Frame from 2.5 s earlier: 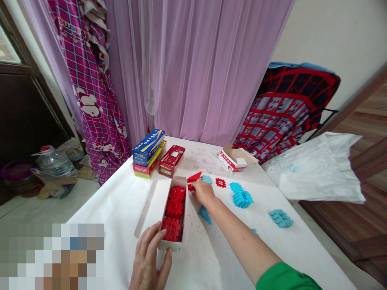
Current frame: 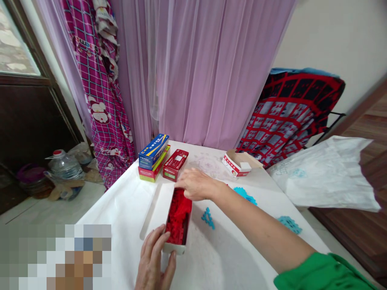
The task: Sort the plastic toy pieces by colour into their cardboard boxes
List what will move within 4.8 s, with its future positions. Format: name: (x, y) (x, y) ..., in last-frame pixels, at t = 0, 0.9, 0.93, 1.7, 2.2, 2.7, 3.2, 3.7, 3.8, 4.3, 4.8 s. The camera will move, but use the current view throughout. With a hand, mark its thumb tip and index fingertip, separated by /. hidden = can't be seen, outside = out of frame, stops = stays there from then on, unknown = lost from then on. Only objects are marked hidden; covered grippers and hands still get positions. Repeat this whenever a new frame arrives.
smooth curved red toy piece: hidden hidden hidden (185, 207) (185, 206) (205, 192) (215, 218) stops
red square toy piece: (224, 187) (224, 187) (224, 187) (224, 187) (224, 187) (224, 187) (224, 187) (224, 187) (225, 186) (223, 183) (183, 197)
right hand: (185, 190)/(177, 191) (182, 208)/(182, 209) (181, 208)/(182, 210) (185, 196)/(183, 198) (181, 192)/(184, 197) (215, 188)/(213, 188) (227, 215)/(221, 211) (230, 193)/(224, 188) (231, 190)/(224, 183) (225, 189)/(223, 179) (184, 205)/(186, 197)

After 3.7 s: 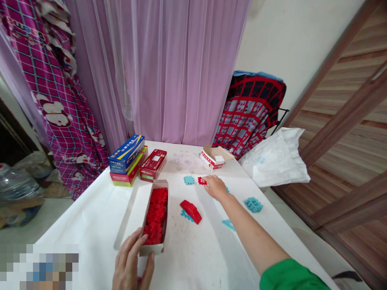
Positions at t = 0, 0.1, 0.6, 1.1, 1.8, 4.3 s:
smooth curved red toy piece: (191, 211) (191, 211) (191, 211) (191, 211) (190, 213) (162, 246)
red square toy piece: (202, 180) (203, 181) (200, 178) (160, 197) hidden hidden
left hand: (146, 255)/(145, 236) (146, 254)/(145, 235) (146, 255)/(145, 238) (146, 255)/(145, 238) (145, 255)/(145, 238) (123, 273)/(108, 252)
right hand: (206, 186)/(202, 182) (208, 184)/(202, 178) (202, 183)/(200, 174) (161, 206)/(163, 197) (196, 212)/(184, 207) (178, 183)/(173, 182)

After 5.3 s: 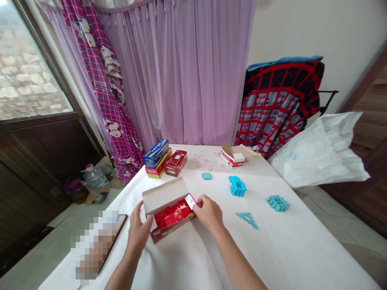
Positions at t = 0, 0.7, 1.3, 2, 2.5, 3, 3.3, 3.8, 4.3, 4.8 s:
long red cardboard box: (172, 219) (173, 218) (172, 218) (172, 214) (171, 212) (172, 210) stops
left hand: (148, 213)/(141, 202) (144, 205)/(137, 197) (143, 201)/(144, 202) (149, 224)/(152, 217) (149, 216)/(152, 213) (150, 212)/(156, 208) (151, 208)/(156, 207) (152, 218)/(156, 203) (150, 213)/(156, 206) (148, 218)/(157, 212)
right hand: (197, 205)/(197, 206) (194, 183)/(192, 183) (187, 181)/(188, 186) (194, 202)/(187, 199) (192, 205)/(186, 203) (194, 204)/(186, 203) (193, 202)/(187, 202) (194, 203)/(186, 202) (193, 203)/(186, 202) (194, 210)/(185, 206)

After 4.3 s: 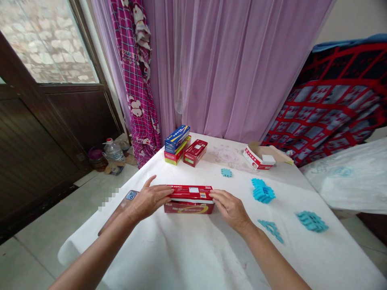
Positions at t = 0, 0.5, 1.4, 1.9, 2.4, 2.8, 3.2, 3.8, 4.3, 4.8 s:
left hand: (169, 198)/(175, 193) (166, 203)/(176, 199) (182, 207)/(187, 202) (185, 207)/(193, 202) (185, 209)/(195, 205) (184, 207)/(191, 206) (183, 207)/(191, 206) (183, 206)/(192, 205) (183, 206)/(191, 200) (181, 207)/(186, 199)
right hand: (216, 199)/(207, 196) (215, 206)/(206, 200) (199, 206)/(194, 200) (203, 202)/(200, 196) (203, 200)/(200, 197) (212, 195)/(204, 191) (215, 199)/(210, 195) (214, 197)/(210, 195) (216, 201)/(210, 198) (199, 205)/(194, 194)

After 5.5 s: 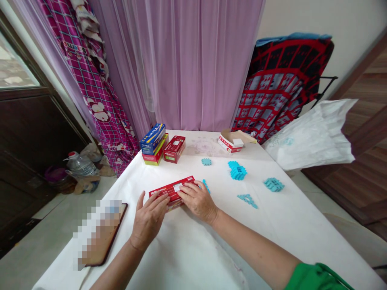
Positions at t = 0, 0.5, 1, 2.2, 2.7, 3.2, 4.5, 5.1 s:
long red cardboard box: (172, 193) (175, 193) (174, 186) (172, 138) stops
white and red cardboard box: (231, 143) (231, 143) (231, 143) (231, 143) (232, 139) (230, 136) (189, 210) (184, 210)
left hand: (165, 206)/(171, 199) (162, 209)/(162, 185) (165, 187)/(166, 173) (204, 142)/(202, 137) (234, 141)/(230, 136) (235, 134)/(231, 130) (179, 207)/(180, 199) (163, 203)/(166, 201)
right hand: (182, 198)/(176, 194) (206, 194)/(198, 189) (226, 187)/(217, 182) (295, 157)/(287, 153) (314, 157)/(307, 153) (319, 156)/(311, 151) (262, 198)/(254, 192) (214, 200)/(208, 195)

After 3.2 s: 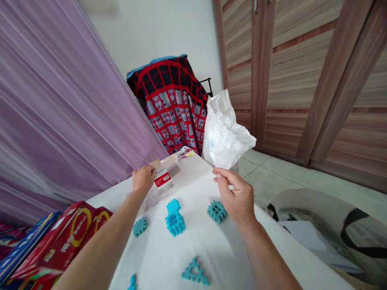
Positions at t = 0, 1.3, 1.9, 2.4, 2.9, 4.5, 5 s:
white and red cardboard box: (158, 175) outside outside outside outside hidden hidden
right hand: (220, 176)/(212, 172) outside outside outside outside (219, 204)/(225, 193) (217, 214)/(222, 201)

